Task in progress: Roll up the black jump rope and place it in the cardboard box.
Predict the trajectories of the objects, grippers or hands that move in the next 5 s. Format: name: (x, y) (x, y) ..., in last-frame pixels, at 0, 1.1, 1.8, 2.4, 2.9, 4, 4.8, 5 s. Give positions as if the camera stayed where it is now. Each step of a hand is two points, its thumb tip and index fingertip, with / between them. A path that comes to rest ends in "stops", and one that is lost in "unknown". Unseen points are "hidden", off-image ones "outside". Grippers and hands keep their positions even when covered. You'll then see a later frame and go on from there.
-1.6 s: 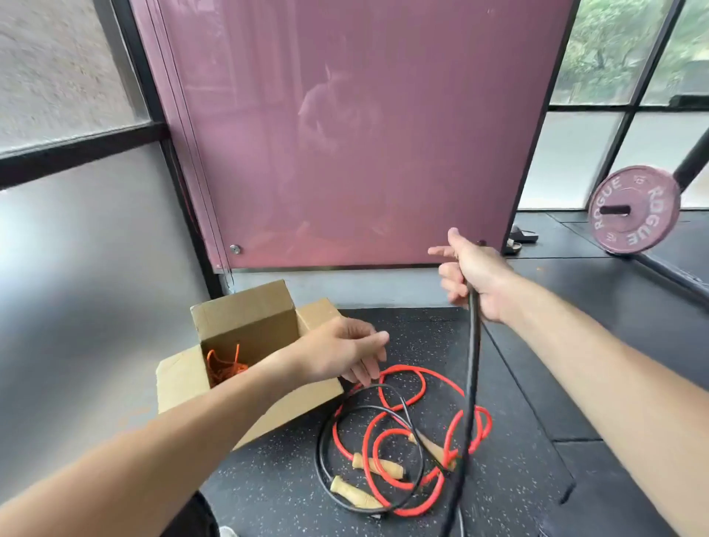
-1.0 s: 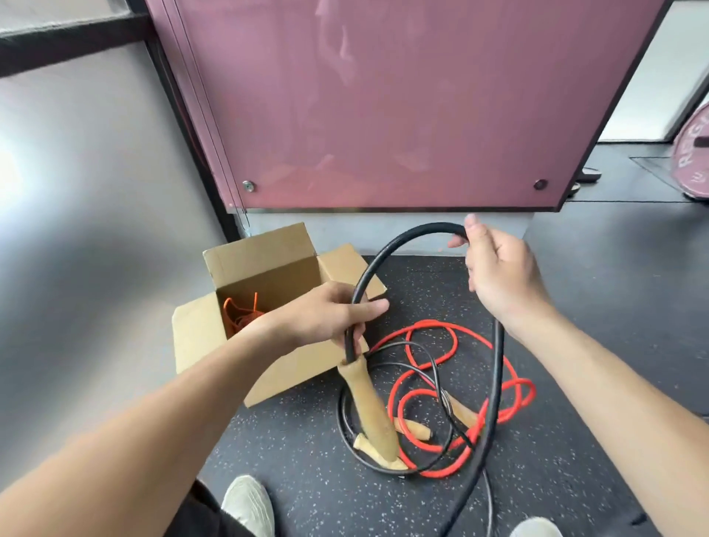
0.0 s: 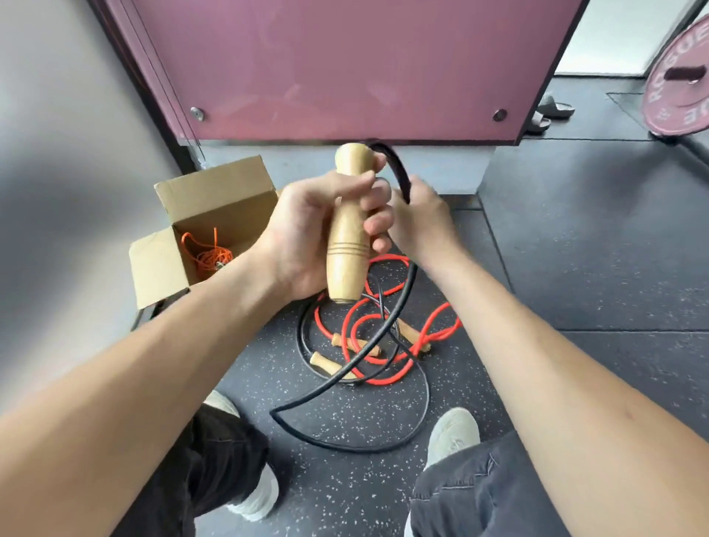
black jump rope with wooden handles: (371, 288) (350, 252) (245, 200) (349, 270) (239, 187) (336, 240) (275, 166) (297, 224)
left hand: (374, 174)/(383, 169) (399, 216)/(377, 268) (269, 95)/(258, 144) (383, 259)/(377, 253) (279, 117)/(270, 145) (355, 185)/(380, 192) (360, 159)/(329, 189) (378, 202)/(325, 227)
right hand: (389, 182)/(387, 201) (423, 191)/(425, 189) (308, 264)/(300, 257) (373, 218)/(387, 221) (300, 295)/(305, 285) (376, 235)/(386, 242) (328, 289)/(323, 283) (355, 272)/(339, 274)

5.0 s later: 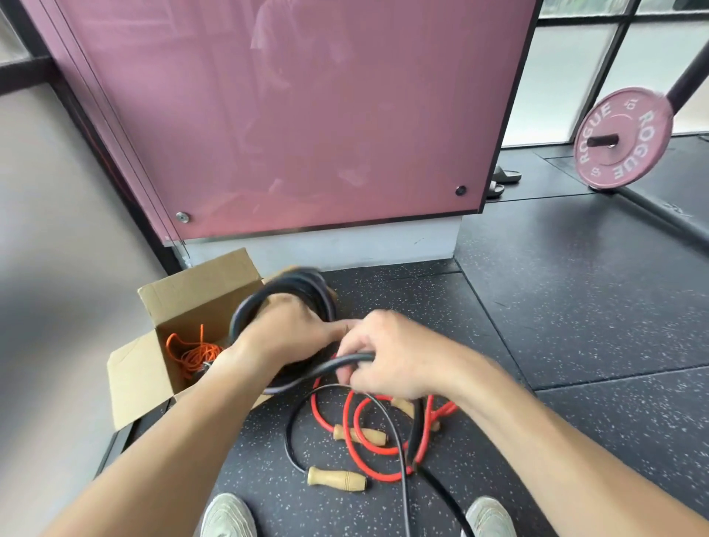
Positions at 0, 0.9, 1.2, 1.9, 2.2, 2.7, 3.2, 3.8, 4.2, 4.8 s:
black jump rope with wooden handles: (294, 332) (336, 312) (256, 292) (301, 379) (341, 383) (264, 290) (198, 296) (314, 380) (330, 331) (213, 318)
left hand: (371, 303)/(319, 324) (317, 212)/(358, 255) (201, 199)/(242, 240) (362, 299)/(368, 348) (372, 315)/(397, 378) (292, 202)/(294, 232) (261, 218)/(249, 252) (393, 380)/(364, 404) (340, 289)/(373, 297) (298, 259)/(272, 298)
right hand: (358, 376)/(342, 382) (339, 325)/(345, 334) (298, 415)/(306, 389) (405, 299)/(397, 299) (371, 299)/(382, 321) (308, 403)/(302, 377) (293, 429)/(296, 420) (378, 319)/(392, 318) (341, 346)/(341, 351) (321, 367)/(313, 367)

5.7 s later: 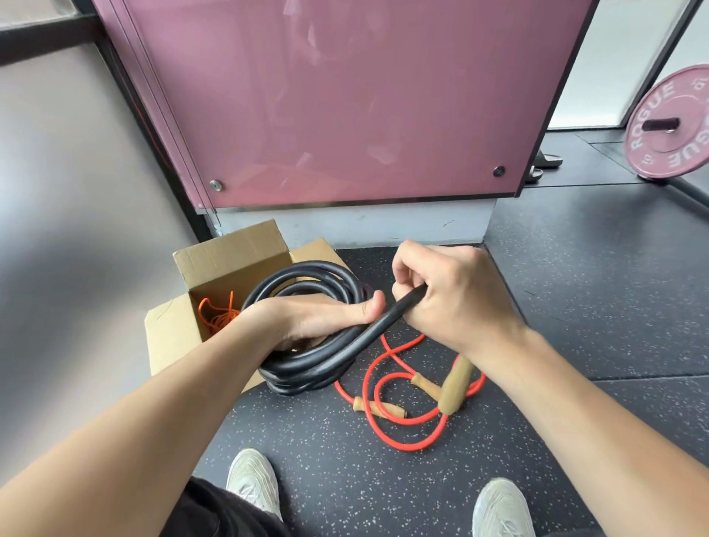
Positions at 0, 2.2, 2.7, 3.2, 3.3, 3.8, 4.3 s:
black jump rope with wooden handles: (316, 332) (325, 276) (329, 276) (375, 253) (387, 253) (380, 249) (400, 304)
right hand: (409, 282)/(409, 282) (368, 298)/(353, 298) (374, 307)/(359, 284) (407, 269)/(405, 265) (417, 267)/(424, 269) (437, 213)/(423, 248) (458, 232)/(423, 262)

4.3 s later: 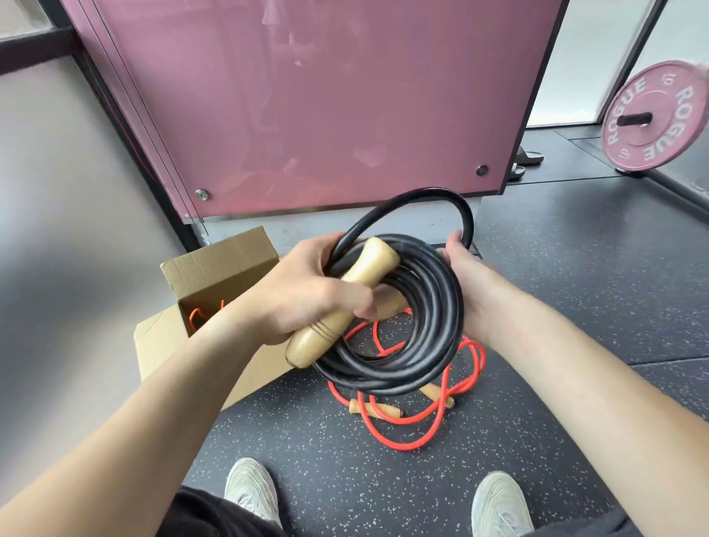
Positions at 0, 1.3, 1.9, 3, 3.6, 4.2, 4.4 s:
black jump rope with wooden handles: (388, 304) (359, 230) (330, 244) (374, 257) (359, 243) (338, 268) (319, 281)
left hand: (365, 311)/(371, 280) (355, 238)/(321, 205) (300, 244)/(301, 216) (345, 262)/(347, 229) (345, 239)/(323, 202) (339, 244)/(303, 238) (310, 246)/(285, 253)
right hand: (441, 231)/(410, 262) (358, 305)/(357, 286) (451, 242)/(450, 225) (390, 237)/(351, 249) (357, 273)/(350, 267) (342, 267)/(343, 266) (320, 267)/(338, 265)

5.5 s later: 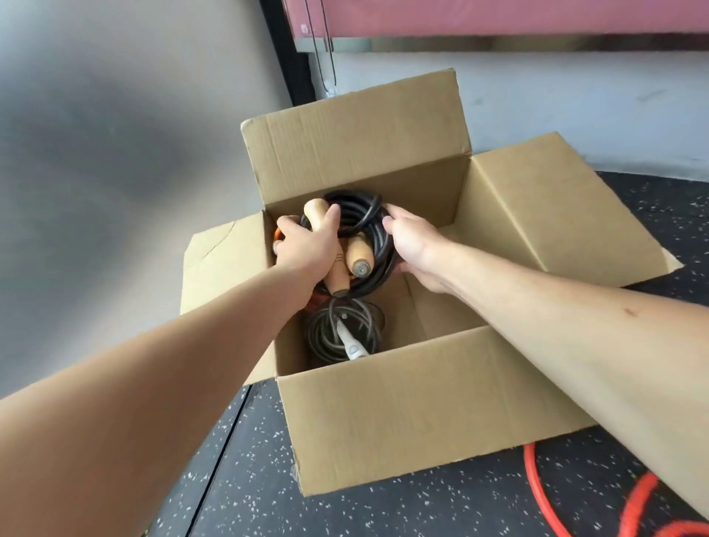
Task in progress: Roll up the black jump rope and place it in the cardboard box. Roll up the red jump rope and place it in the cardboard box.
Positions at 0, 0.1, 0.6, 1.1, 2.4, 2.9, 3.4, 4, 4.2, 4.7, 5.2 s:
black jump rope with wooden handles: (352, 244) (349, 244) (364, 269) (370, 267) (362, 266) (367, 298) stops
red jump rope with wooden handles: (620, 504) (620, 504) (620, 504) (620, 504) (620, 504) (620, 504) outside hidden hidden hidden hidden
left hand: (332, 209)/(299, 224) (328, 221)/(301, 235) (339, 251)/(325, 243) (315, 278)/(321, 281) (319, 284)/(314, 268) (554, 365)/(545, 345) outside unknown
right hand: (386, 220)/(371, 205) (385, 223)/(371, 205) (392, 247)/(383, 251) (383, 271)/(374, 274) (390, 272)/(407, 267) (601, 274)/(567, 274) outside unknown

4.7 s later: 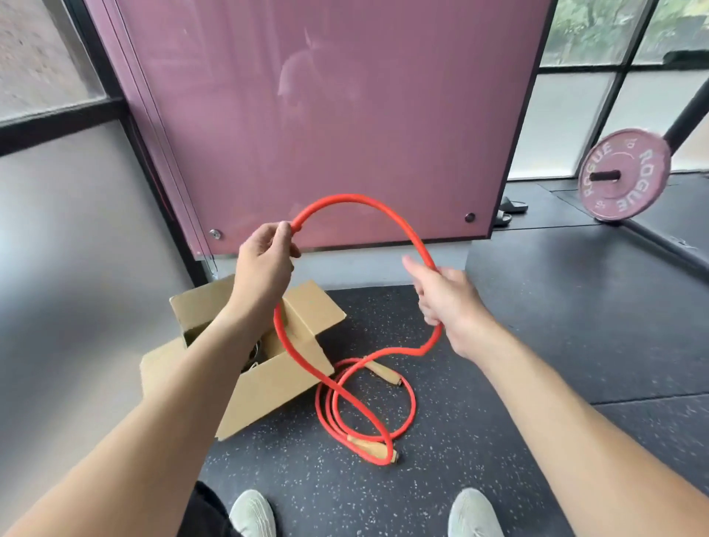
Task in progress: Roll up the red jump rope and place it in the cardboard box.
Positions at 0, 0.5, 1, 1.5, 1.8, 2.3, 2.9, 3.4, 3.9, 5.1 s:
red jump rope with wooden handles: (354, 349) (343, 335) (375, 331) (376, 313) (356, 343) (357, 349) (380, 356) (380, 369) (371, 360) (328, 360)
left hand: (284, 219)/(304, 230) (303, 209)/(323, 217) (356, 255)/(360, 284) (336, 257)/(358, 297) (321, 222)/(329, 249) (336, 262)/(351, 319) (350, 271)/(332, 307) (343, 264)/(323, 298) (339, 248)/(333, 265) (230, 206)/(238, 226)
right hand: (406, 253)/(421, 283) (325, 371)/(335, 367) (402, 208)/(381, 216) (382, 224)/(367, 245) (317, 303)/(308, 306) (373, 228)/(360, 248) (420, 229)/(398, 247) (365, 258)/(384, 268) (380, 246)/(384, 268) (293, 329)/(294, 333)

